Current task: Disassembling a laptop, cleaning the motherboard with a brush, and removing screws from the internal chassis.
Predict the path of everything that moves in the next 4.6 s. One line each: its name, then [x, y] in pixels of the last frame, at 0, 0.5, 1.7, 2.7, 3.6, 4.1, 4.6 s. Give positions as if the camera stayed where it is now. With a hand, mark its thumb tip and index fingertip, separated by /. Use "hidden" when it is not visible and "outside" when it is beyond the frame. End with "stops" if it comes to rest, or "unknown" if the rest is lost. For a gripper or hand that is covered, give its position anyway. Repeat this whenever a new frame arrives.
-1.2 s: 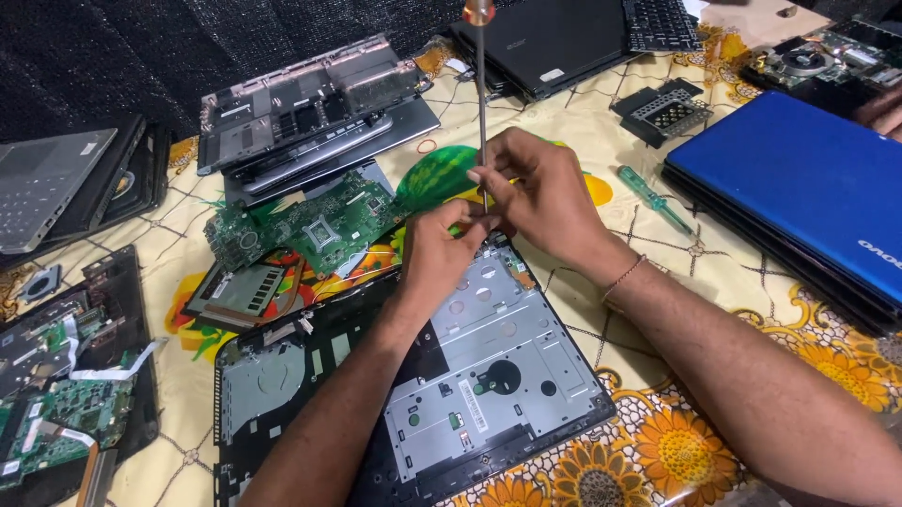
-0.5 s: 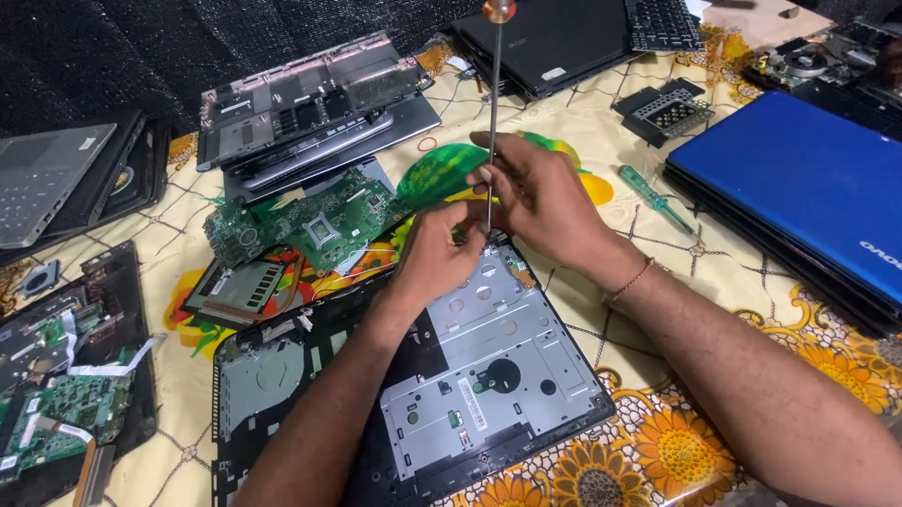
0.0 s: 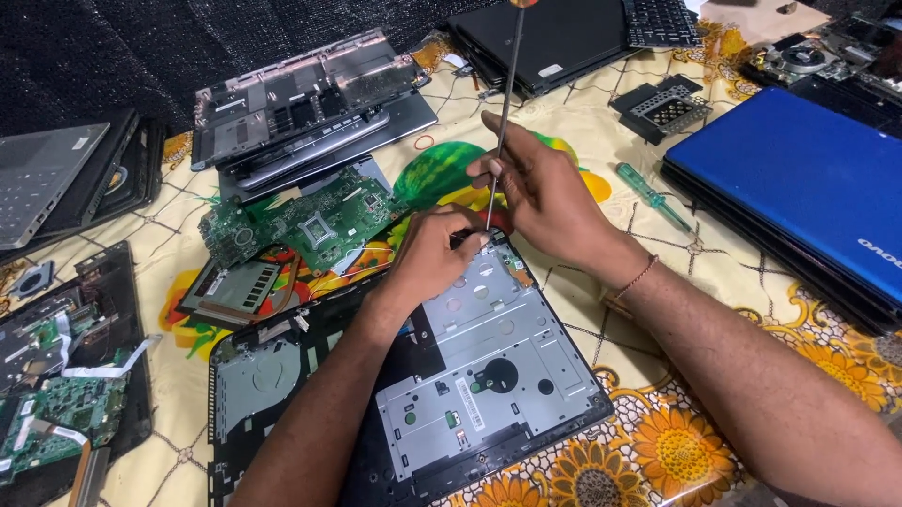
long screwdriver with orange handle: [506, 101] [508, 96] [550, 79] [529, 95] [518, 102] [456, 124] hidden
left hand: [480, 236]/[489, 231] [486, 236]/[490, 229] [412, 170]/[418, 186] [470, 227]/[491, 205] [475, 229]/[490, 211] [468, 228]/[489, 216] [478, 230]/[495, 214]
right hand: [499, 167]/[481, 118] [501, 170]/[486, 119] [536, 132]/[532, 84] [510, 159]/[504, 109] [497, 156]/[493, 130] [457, 180]/[451, 178] unknown

